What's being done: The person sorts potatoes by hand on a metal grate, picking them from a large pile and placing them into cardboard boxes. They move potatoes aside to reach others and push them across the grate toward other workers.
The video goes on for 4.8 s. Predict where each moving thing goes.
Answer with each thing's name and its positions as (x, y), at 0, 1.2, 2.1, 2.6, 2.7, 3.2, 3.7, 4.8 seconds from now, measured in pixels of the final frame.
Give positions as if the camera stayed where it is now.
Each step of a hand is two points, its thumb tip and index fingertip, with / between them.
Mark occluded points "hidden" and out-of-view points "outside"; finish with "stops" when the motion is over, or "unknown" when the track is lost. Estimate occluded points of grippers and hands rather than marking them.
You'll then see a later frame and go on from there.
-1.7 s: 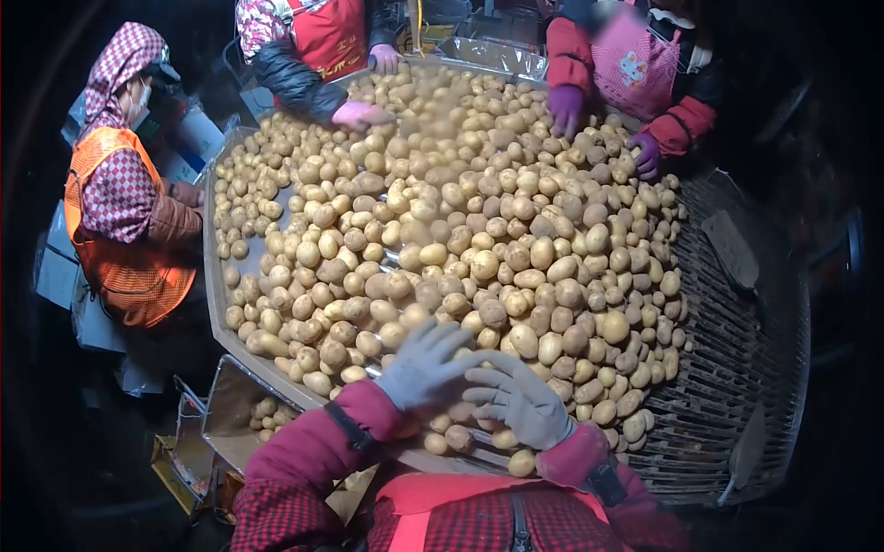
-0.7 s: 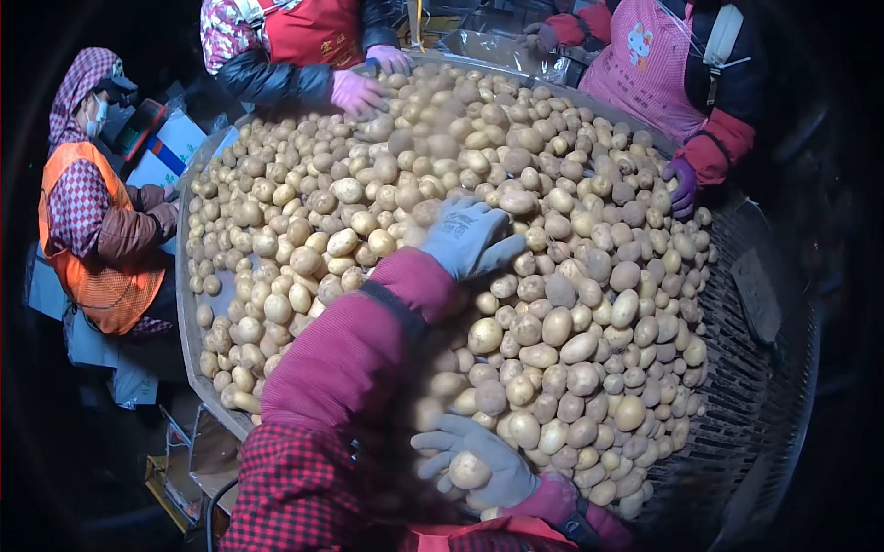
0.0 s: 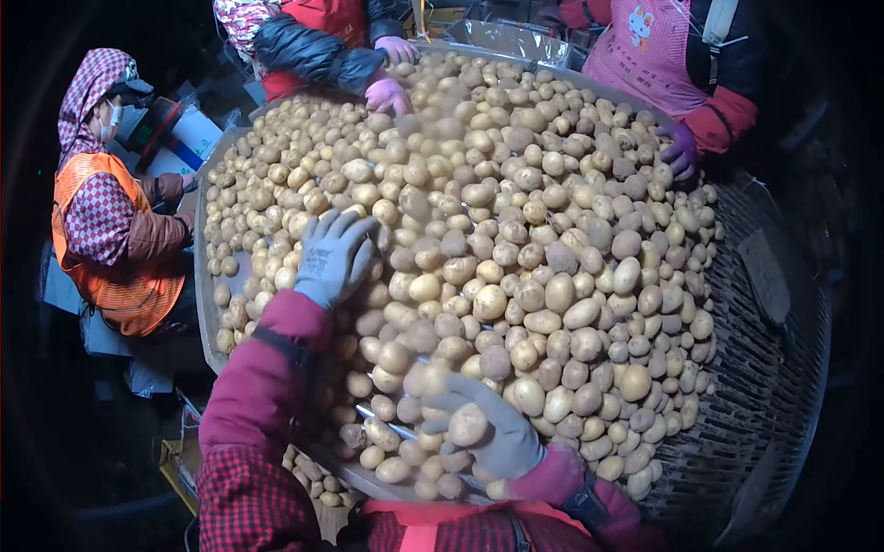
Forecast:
large round pale potato: (467, 425) (515, 484) (526, 494) (514, 479) (503, 471) (493, 479) hidden hidden
round yellow-brown potato: (634, 382) (634, 382) (634, 382) (634, 382) (634, 382) (634, 382) (634, 382) (612, 282)
left hand: (369, 246)/(372, 221) (447, 368)/(463, 319) (511, 403)/(536, 378) (386, 353)/(388, 323) (392, 360)/(399, 334) (486, 416)/(517, 385) (475, 431)/(503, 398) (429, 398)/(463, 388)
right hand: (474, 407)/(440, 382) (525, 470)/(483, 442) (530, 488)/(498, 463) (516, 483)/(510, 443) (512, 479)/(508, 442) (519, 482)/(506, 446) (671, 416)/(682, 382) (621, 297)/(610, 276)

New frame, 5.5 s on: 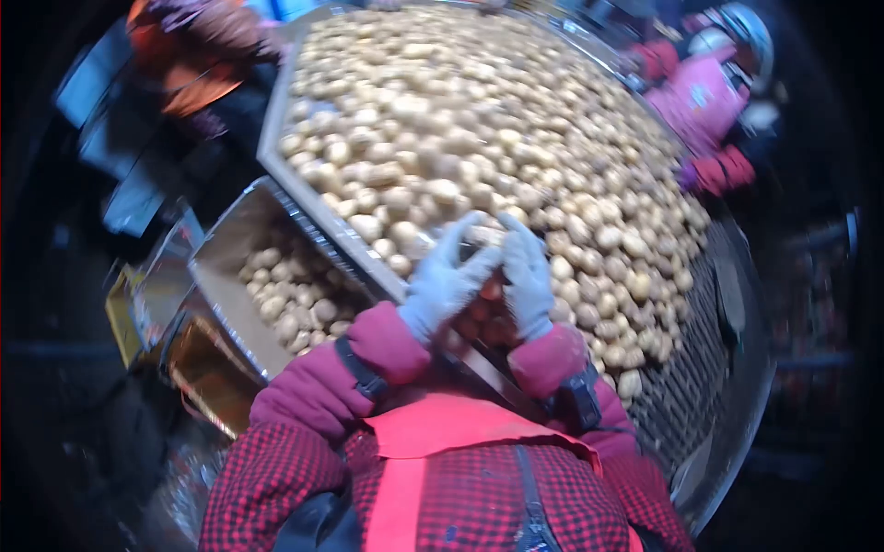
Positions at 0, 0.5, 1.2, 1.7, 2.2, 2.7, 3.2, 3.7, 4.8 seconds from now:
large oval pale potato: (481, 237) (371, 271) (209, 434) hidden hidden hidden hidden hidden hidden
round yellow-brown potato: (543, 249) (442, 290) (392, 301) (359, 320) hidden hidden hidden hidden hidden
left hand: (498, 250)/(481, 218) (366, 273)/(368, 257) (214, 433)/(197, 432) (218, 440)/(201, 436) (266, 333)/(248, 315) (439, 211)/(445, 175) (424, 96)/(426, 75) (424, 87)/(436, 68) (343, 256)/(324, 220)
right hand: (511, 238)/(504, 217) (396, 249)/(385, 238) (343, 282)/(328, 294) (326, 292)/(304, 312) (351, 284)/(333, 284) (529, 287)/(496, 271) (550, 262)/(518, 249) (549, 259)/(519, 244) (553, 266)/(528, 245)

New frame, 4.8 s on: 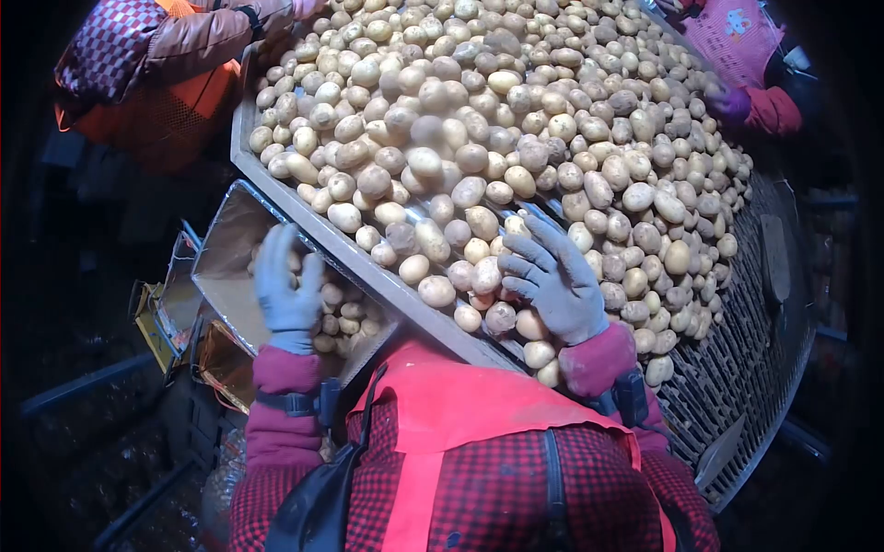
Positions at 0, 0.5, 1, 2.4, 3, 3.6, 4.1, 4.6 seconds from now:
left hand: (317, 260)/(289, 227) (558, 193)/(592, 170) (525, 80)/(545, 53) (454, 128)/(462, 114) (508, 183)/(520, 153) (509, 178)/(526, 157) (559, 171)/(574, 143) (500, 186)/(520, 172)
right hand: (561, 251)/(530, 222) (625, 222)/(595, 198) (635, 192)/(599, 178) (626, 194)/(592, 177) (625, 195)/(591, 177) (609, 198)/(577, 176) (609, 191)/(581, 171) (620, 188)/(573, 175)

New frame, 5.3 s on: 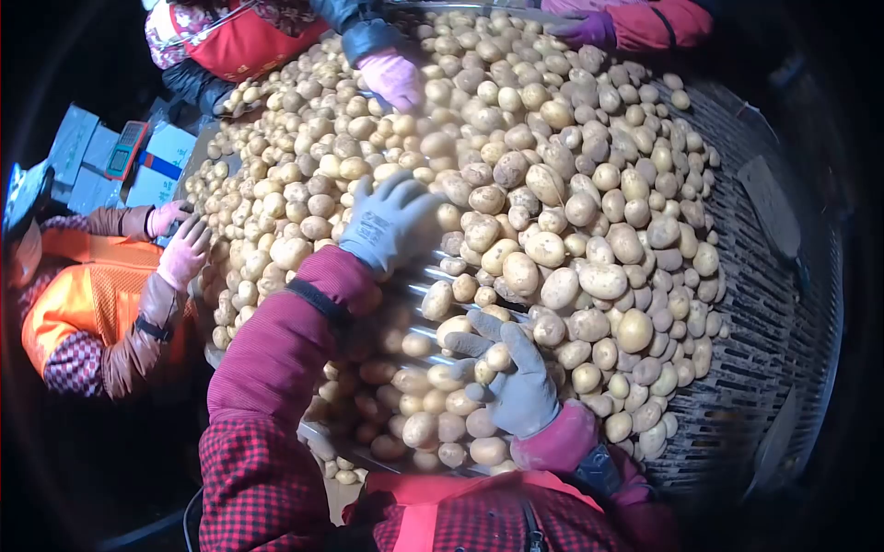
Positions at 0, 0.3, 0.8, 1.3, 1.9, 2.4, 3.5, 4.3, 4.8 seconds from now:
handful of small potatoes: (492, 363) (495, 360) (491, 359) (480, 368) (497, 360) (498, 358) (501, 365) (507, 359) (509, 359)
left hand: (433, 231)/(444, 202) (416, 212)/(418, 175) (366, 164)/(358, 132) (438, 233)/(443, 198) (527, 217)/(525, 182) (397, 234)/(391, 208) (487, 291)/(504, 260) (479, 325)/(501, 291) (463, 260)/(480, 217)
right hand: (478, 364)/(466, 319) (487, 377)/(472, 319) (490, 373)/(469, 318) (477, 374)/(456, 330) (501, 346)/(476, 319) (490, 374)/(475, 319) (527, 326)/(485, 319) (536, 320)/(498, 320) (532, 331)/(493, 304)

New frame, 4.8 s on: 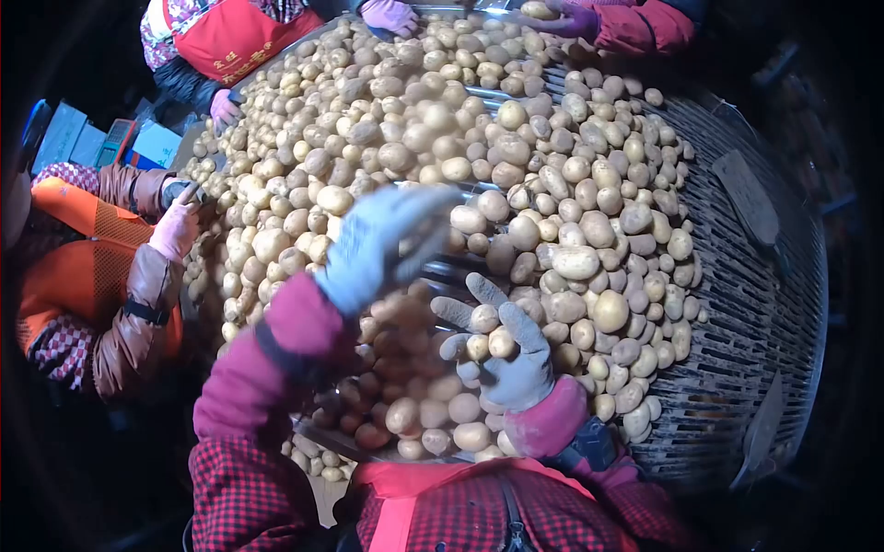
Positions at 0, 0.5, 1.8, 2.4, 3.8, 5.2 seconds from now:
left hand: (440, 237)/(456, 196) (371, 123)/(384, 94) (418, 174)/(433, 149) (425, 174)/(439, 158) (426, 179)/(430, 162) (441, 219)/(440, 202)
right hand: (509, 306)/(470, 283) (472, 338)/(474, 292) (459, 338)/(461, 287) (479, 314)/(461, 284) (533, 286)/(481, 280) (490, 317)/(458, 314)

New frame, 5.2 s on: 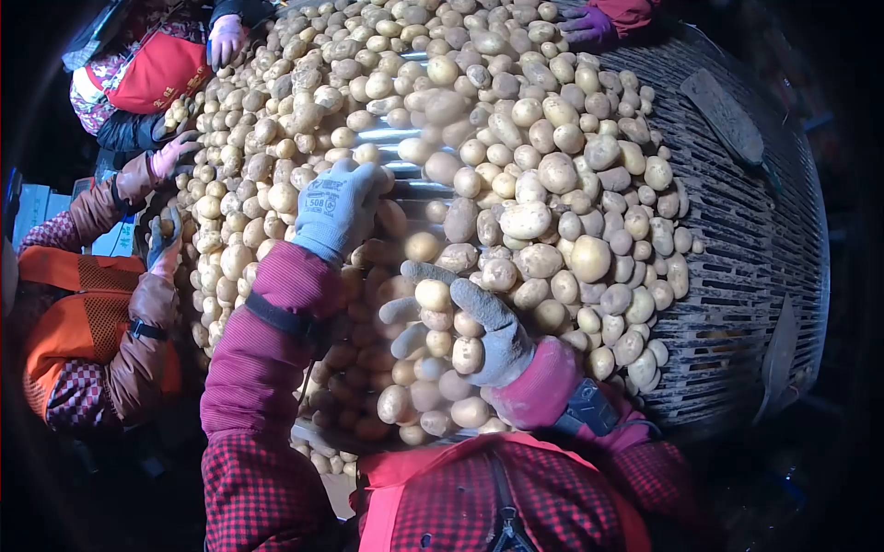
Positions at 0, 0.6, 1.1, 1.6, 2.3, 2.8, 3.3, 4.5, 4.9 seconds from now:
handful of small potatoes: (450, 326) (448, 319) (451, 319) (476, 340) (477, 343) (490, 330) (485, 329) (350, 465) (304, 490)
left hand: (387, 196)/(384, 178) (435, 222)/(438, 213) (401, 207)/(403, 187) (469, 395)/(458, 359) (372, 307)/(357, 262) (415, 213)/(415, 163) (388, 265)/(384, 234) (316, 478)/(301, 446) (299, 503)/(264, 480)
right hand: (453, 290)/(421, 292) (474, 273)/(418, 264) (471, 277)/(420, 262) (472, 320)/(430, 303) (509, 296)/(459, 289) (519, 288)/(472, 286) (513, 288)/(470, 291) (337, 443)/(318, 437) (292, 462)/(284, 456)

